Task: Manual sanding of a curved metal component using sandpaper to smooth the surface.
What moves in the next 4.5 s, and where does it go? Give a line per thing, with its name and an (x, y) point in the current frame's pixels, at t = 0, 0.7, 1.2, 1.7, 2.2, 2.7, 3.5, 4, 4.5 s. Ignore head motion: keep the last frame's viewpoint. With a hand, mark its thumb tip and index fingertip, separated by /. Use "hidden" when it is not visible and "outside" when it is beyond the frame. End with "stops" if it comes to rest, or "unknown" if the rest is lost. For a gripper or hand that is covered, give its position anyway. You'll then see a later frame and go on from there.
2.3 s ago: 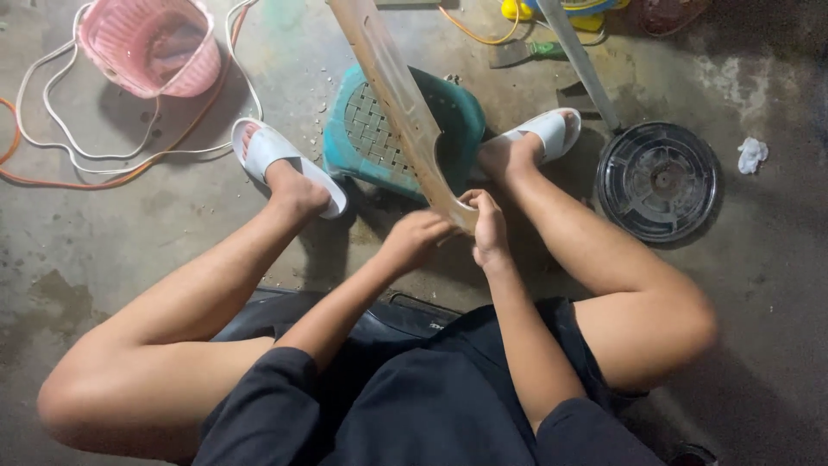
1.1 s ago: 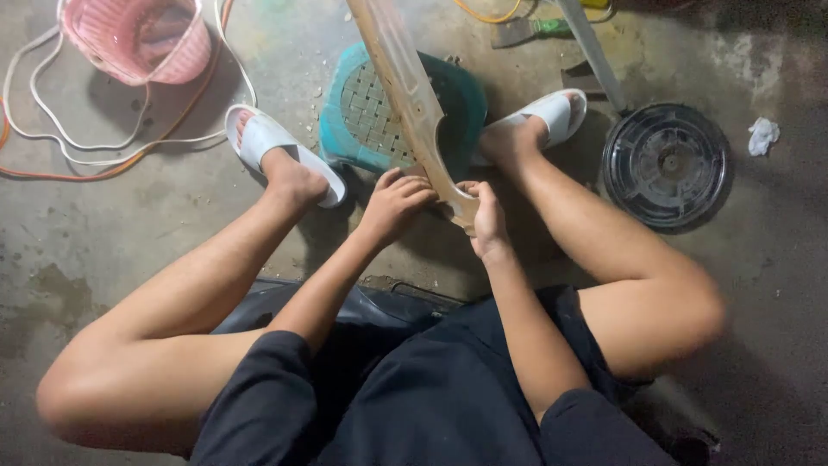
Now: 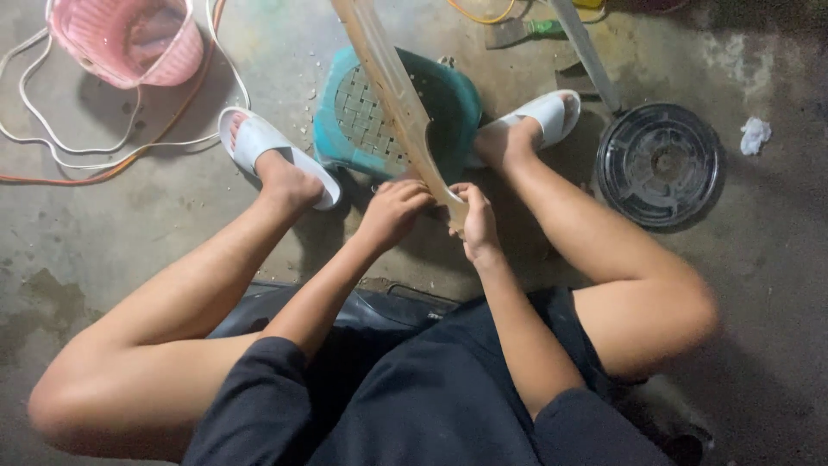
reddish piece of sandpaper: (405, 181) (415, 191) (415, 193) (409, 188) (405, 182) (416, 198) (416, 200) (409, 191) (404, 183)

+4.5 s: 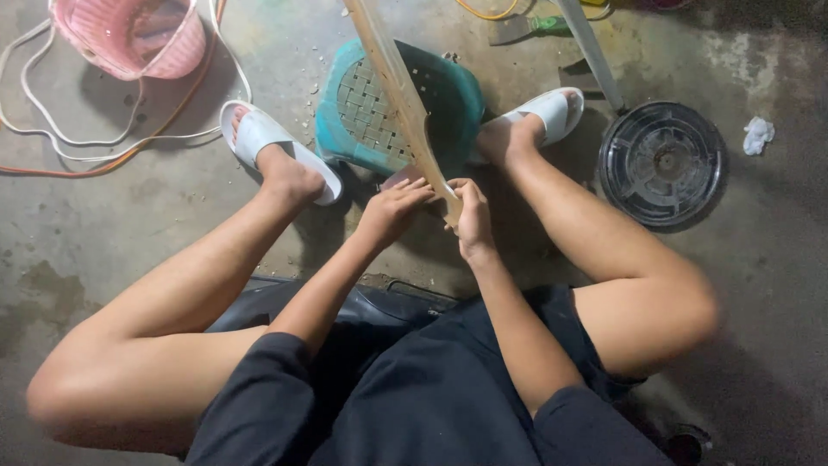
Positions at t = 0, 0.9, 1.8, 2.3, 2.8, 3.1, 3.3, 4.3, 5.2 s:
left hand: (419, 200)/(434, 193) (429, 204)/(441, 199) (434, 209)/(444, 207) (427, 203)/(439, 201) (434, 209)/(442, 208) (432, 208)/(440, 204) (431, 206)/(438, 201) stops

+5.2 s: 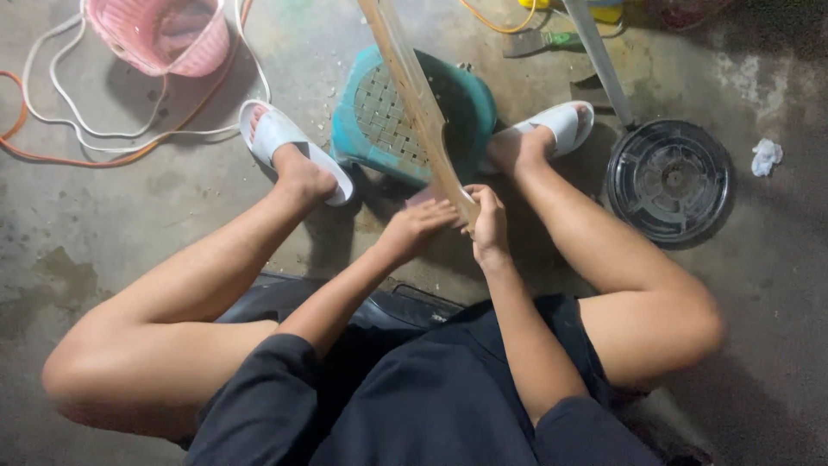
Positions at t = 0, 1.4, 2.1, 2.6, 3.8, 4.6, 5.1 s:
long curved rusty metal component: (415, 98) (394, 50) (438, 84) (384, 85) (424, 83) (414, 89) (429, 85)
reddish piece of sandpaper: (423, 197) hidden hidden hidden (415, 135) (435, 163) (436, 157)
left hand: (440, 215)/(451, 212) (430, 150)/(447, 150) (429, 31)/(435, 30) (441, 178)/(448, 172) (435, 170)/(442, 169) (432, 197)/(446, 194) (439, 169)/(453, 157)
right hand: (474, 193)/(463, 194) (471, 110)/(466, 123) (506, 83)/(493, 100) (487, 173)/(470, 181) (503, 154)/(489, 160) (497, 181)/(483, 185) (496, 179)/(482, 184)

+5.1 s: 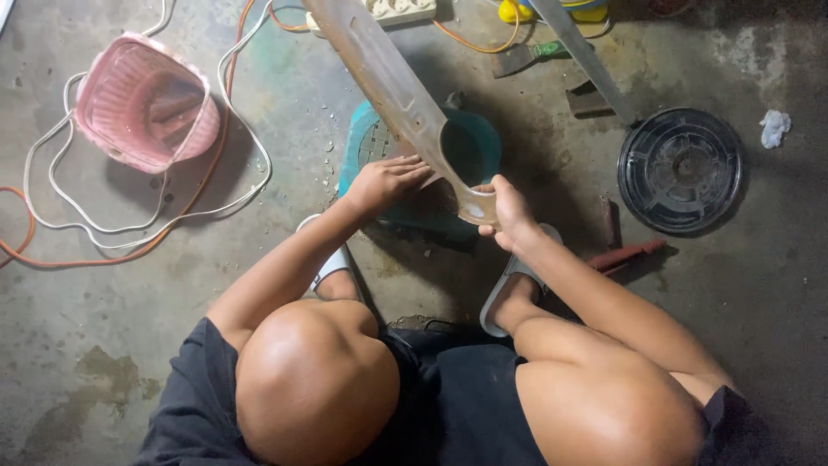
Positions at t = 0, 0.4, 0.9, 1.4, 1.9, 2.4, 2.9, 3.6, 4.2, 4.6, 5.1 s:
long curved rusty metal component: (399, 104) (399, 105) (388, 102) (402, 100) (409, 104) (404, 98) (405, 95) (401, 93) (412, 91) (413, 92) (431, 90)
reddish piece of sandpaper: (419, 171) (424, 179) (426, 184) (431, 182) (412, 157) (421, 166) (436, 181) (424, 167) (432, 181) (430, 174) (429, 168)
left hand: (424, 182)/(436, 168) (427, 198)/(440, 183) (430, 206)/(438, 198) (430, 216)/(437, 199) (419, 202)/(427, 184) (422, 205)/(430, 189) (435, 215)/(443, 201) (431, 191)/(426, 186) (428, 210)/(446, 201) (433, 199)/(439, 194) (439, 198)/(440, 190)
right hand: (481, 181)/(469, 189) (483, 183)/(473, 191) (480, 185)/(473, 190) (479, 183)/(474, 191) (481, 185)/(480, 192) (478, 185)/(477, 192) (479, 182)/(483, 188) stops

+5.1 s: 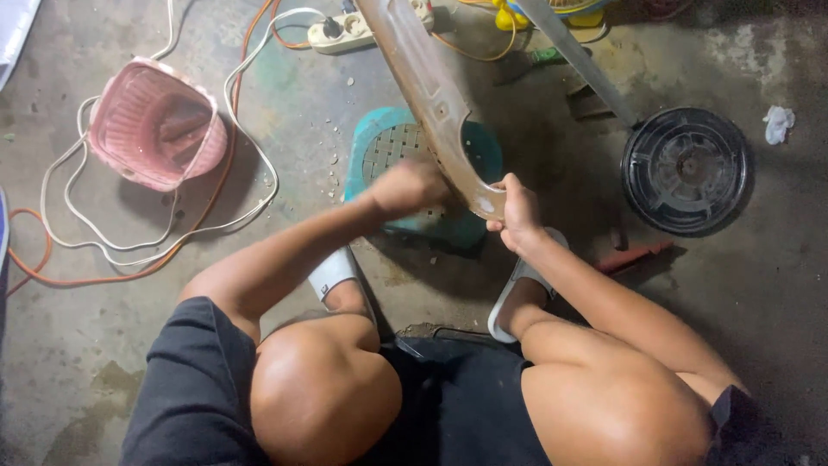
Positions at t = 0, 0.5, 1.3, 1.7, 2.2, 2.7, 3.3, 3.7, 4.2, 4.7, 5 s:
long curved rusty metal component: (431, 97) (413, 103) stops
reddish piece of sandpaper: (431, 173) (430, 176) (422, 152) (412, 142) (429, 168) (409, 133) (419, 145) (412, 135) (428, 162) (425, 152) (430, 161)
left hand: (442, 204)/(443, 195) (436, 198)/(435, 193) (440, 190)/(438, 183) (431, 177)/(429, 174) (438, 192)/(433, 189) (423, 165)/(426, 164) (434, 179)/(435, 176) (425, 169)/(428, 168) (438, 185)/(437, 184) (440, 183)/(438, 180) (437, 188)/(440, 187)

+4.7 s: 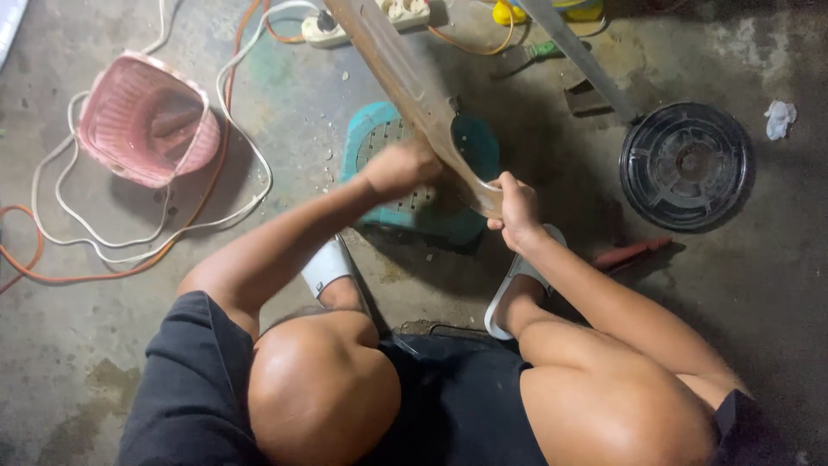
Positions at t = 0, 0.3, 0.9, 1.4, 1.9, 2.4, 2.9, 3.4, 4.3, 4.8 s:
reddish piece of sandpaper: (423, 146) (429, 155) (422, 143) (427, 166) (418, 140) (423, 142) (428, 155) (395, 116) (432, 162) (404, 117)
left hand: (439, 178)/(437, 175) (436, 184)/(439, 182) (430, 173)/(431, 171) (438, 194)/(445, 191) (435, 172)/(437, 169) (430, 176)/(436, 172) (435, 183)/(441, 180) (417, 150)/(421, 147) (442, 186)/(441, 184) (421, 149)/(424, 150)

